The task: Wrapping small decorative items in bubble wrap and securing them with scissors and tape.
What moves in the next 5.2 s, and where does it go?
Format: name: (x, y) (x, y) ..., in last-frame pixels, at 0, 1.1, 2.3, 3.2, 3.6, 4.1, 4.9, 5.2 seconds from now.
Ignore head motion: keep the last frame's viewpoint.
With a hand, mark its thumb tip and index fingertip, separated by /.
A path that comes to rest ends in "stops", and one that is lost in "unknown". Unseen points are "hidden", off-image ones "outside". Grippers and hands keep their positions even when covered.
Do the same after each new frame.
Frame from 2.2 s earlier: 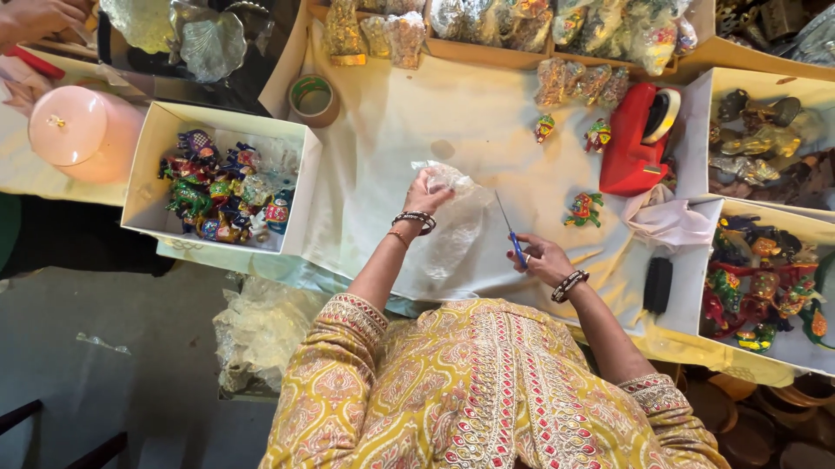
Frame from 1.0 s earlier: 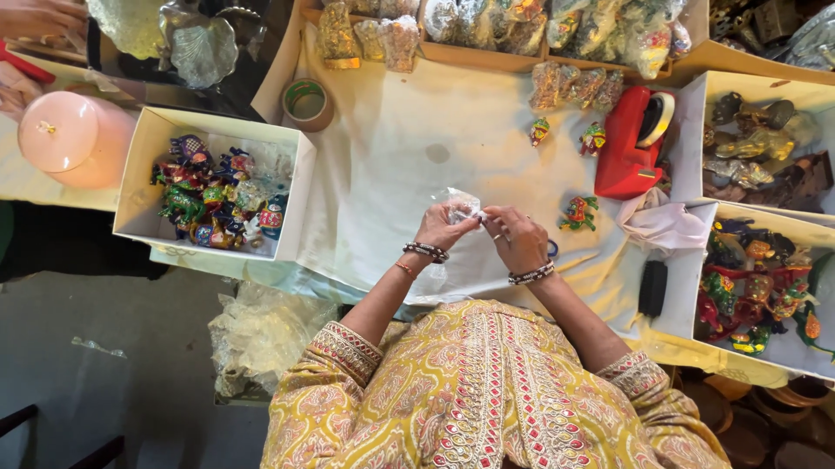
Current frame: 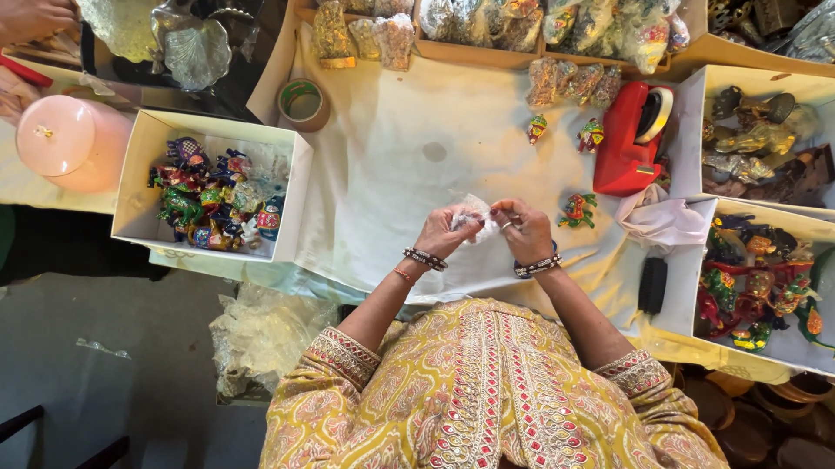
blue-handled scissors: (549, 248) (549, 248) (549, 248) (549, 248) (549, 248) (506, 247) (511, 261) (500, 273)
clear bubble wrap sheet: (474, 220) (486, 225) (487, 216) (472, 219) (458, 219) (450, 222) (443, 220) (442, 221)
left hand: (480, 224)/(480, 221) (485, 231)/(482, 236) (488, 227)/(488, 223) (475, 216)/(477, 217) (465, 211)/(468, 210) (449, 207)/(452, 207) (445, 204)/(442, 208) (443, 205)/(441, 209)
right hand: (493, 212)/(495, 209) (501, 211)/(499, 211) (502, 210)/(502, 209) (501, 214)/(495, 217) (520, 214)/(521, 214) (521, 262)/(529, 242) (529, 254)/(520, 254) (518, 269)/(512, 256)

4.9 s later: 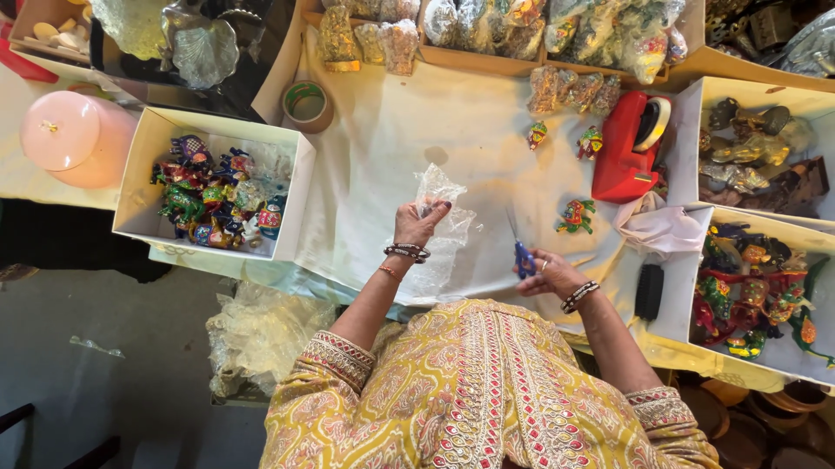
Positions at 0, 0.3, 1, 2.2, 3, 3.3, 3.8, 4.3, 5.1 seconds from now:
blue-handled scissors: (519, 248) (510, 254) (476, 246) (419, 235) (356, 224) (350, 223) (364, 214) (385, 208) (463, 209)
clear bubble wrap sheet: (446, 220) (445, 222) (450, 215) (396, 230) (314, 247) (290, 255) (295, 248) (342, 226) (279, 207)
left hand: (448, 205)/(445, 209) (447, 206)/(444, 209) (457, 215)/(457, 218) (391, 220)/(397, 230) (325, 207)/(323, 181) (312, 208)/(326, 189) (329, 194)/(331, 194) (360, 191)/(354, 192) (284, 158)/(252, 124)
right hand: (530, 256)/(520, 257) (519, 271)/(513, 259) (478, 274)/(474, 249) (435, 246)/(425, 235) (380, 230)/(364, 229) (376, 233)/(359, 234) (383, 233)/(367, 224) (395, 223)/(384, 217) (465, 226)/(456, 216)

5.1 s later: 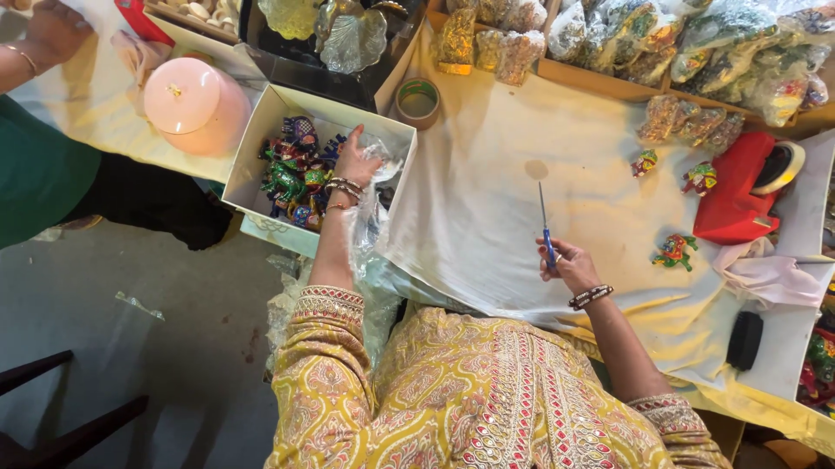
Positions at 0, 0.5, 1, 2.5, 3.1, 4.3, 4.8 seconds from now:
blue-handled scissors: (547, 236) (622, 291) (644, 299) stops
clear bubble wrap sheet: (367, 206) (361, 212) (386, 242) (489, 261) (491, 262) (496, 259) (521, 252)
left hand: (380, 160)/(358, 124) (371, 159)/(373, 145) (417, 186)/(422, 170) (373, 148)/(382, 138) (379, 157)/(387, 151) (351, 152)/(358, 154) (420, 173)/(423, 172)
right hand: (547, 253)/(537, 242) (625, 316)/(643, 307) (501, 240)/(505, 226) (532, 257)/(533, 262) (532, 262)/(534, 266) (535, 260)/(535, 263) (561, 243)/(559, 244)

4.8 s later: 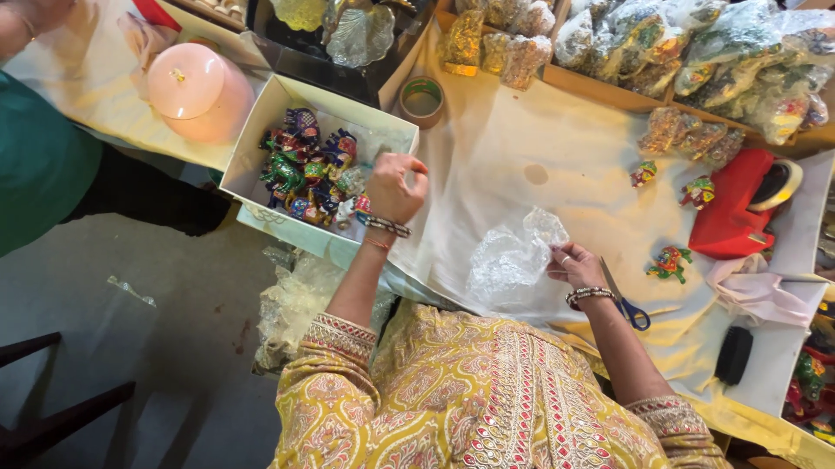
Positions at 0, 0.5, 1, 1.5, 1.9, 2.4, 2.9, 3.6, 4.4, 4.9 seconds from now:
clear bubble wrap sheet: (515, 257) (532, 256) (505, 247) (533, 254) (525, 267) (530, 258) (539, 251) stops
left hand: (418, 172)/(421, 171) (521, 279)/(522, 254) (500, 257)/(494, 226) (523, 262)/(522, 239) (491, 251)/(491, 230) (520, 252)/(499, 222) (488, 233)/(485, 212) (497, 265)/(491, 227) (496, 252)/(487, 220) (532, 254)/(536, 222)
right hand: (556, 250)/(554, 251) (571, 239)/(573, 230) (626, 320)/(618, 298) (539, 275)/(560, 249) (559, 264)/(556, 264) (559, 257)/(556, 264) (582, 246)/(590, 244) (536, 285)/(550, 250) stops

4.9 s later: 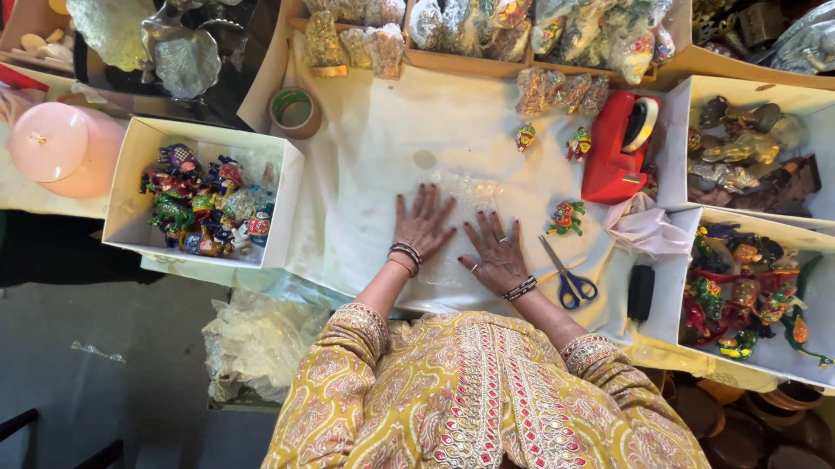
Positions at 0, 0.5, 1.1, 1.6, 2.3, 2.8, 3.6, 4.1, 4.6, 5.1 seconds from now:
clear bubble wrap sheet: (459, 224) (461, 223) (425, 128) (445, 213) (450, 214) (450, 214) (464, 219) (463, 228) (476, 233) (476, 233)
left hand: (453, 229)/(450, 196) (442, 218)/(437, 211) (427, 151)/(429, 137) (477, 275)/(478, 245) (449, 225)/(447, 191) (448, 263)/(452, 222) (470, 247)/(475, 231) (462, 261)/(459, 217) (472, 260)/(468, 226) (476, 265)/(473, 228)
right hand: (461, 259)/(466, 224) (460, 259)/(464, 224) (512, 226)/(516, 214) (474, 248)/(469, 229) (470, 259)/(471, 229) (473, 263)/(466, 240) (498, 235)/(487, 235) (522, 254)/(528, 246) (684, 288)/(683, 283) (692, 314)/(700, 285)

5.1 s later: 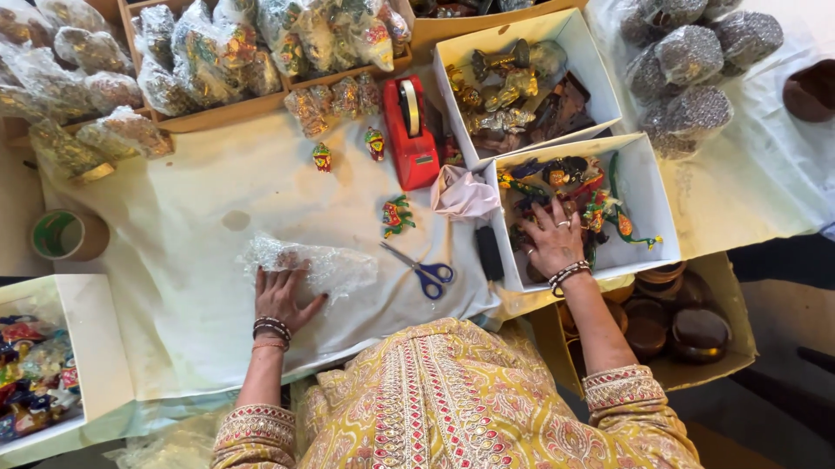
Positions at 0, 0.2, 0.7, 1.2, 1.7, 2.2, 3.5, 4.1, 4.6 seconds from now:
clear bubble wrap sheet: (313, 267) (313, 267) (313, 267) (313, 267) (313, 267) (297, 260) (294, 272) (294, 272) (275, 273)
dark blue painted elephant figurine: (523, 171) (523, 171) (523, 171) (529, 179) (380, 268) (363, 240) (382, 242) (380, 241) (319, 269)
right hand: (525, 246)/(518, 218) (558, 225)/(552, 207) (541, 188)/(542, 171) (533, 174)/(536, 168) (382, 255)/(381, 247) (378, 232)/(374, 230) (395, 233)/(396, 232) (391, 232)/(391, 232) (329, 252)/(323, 252)

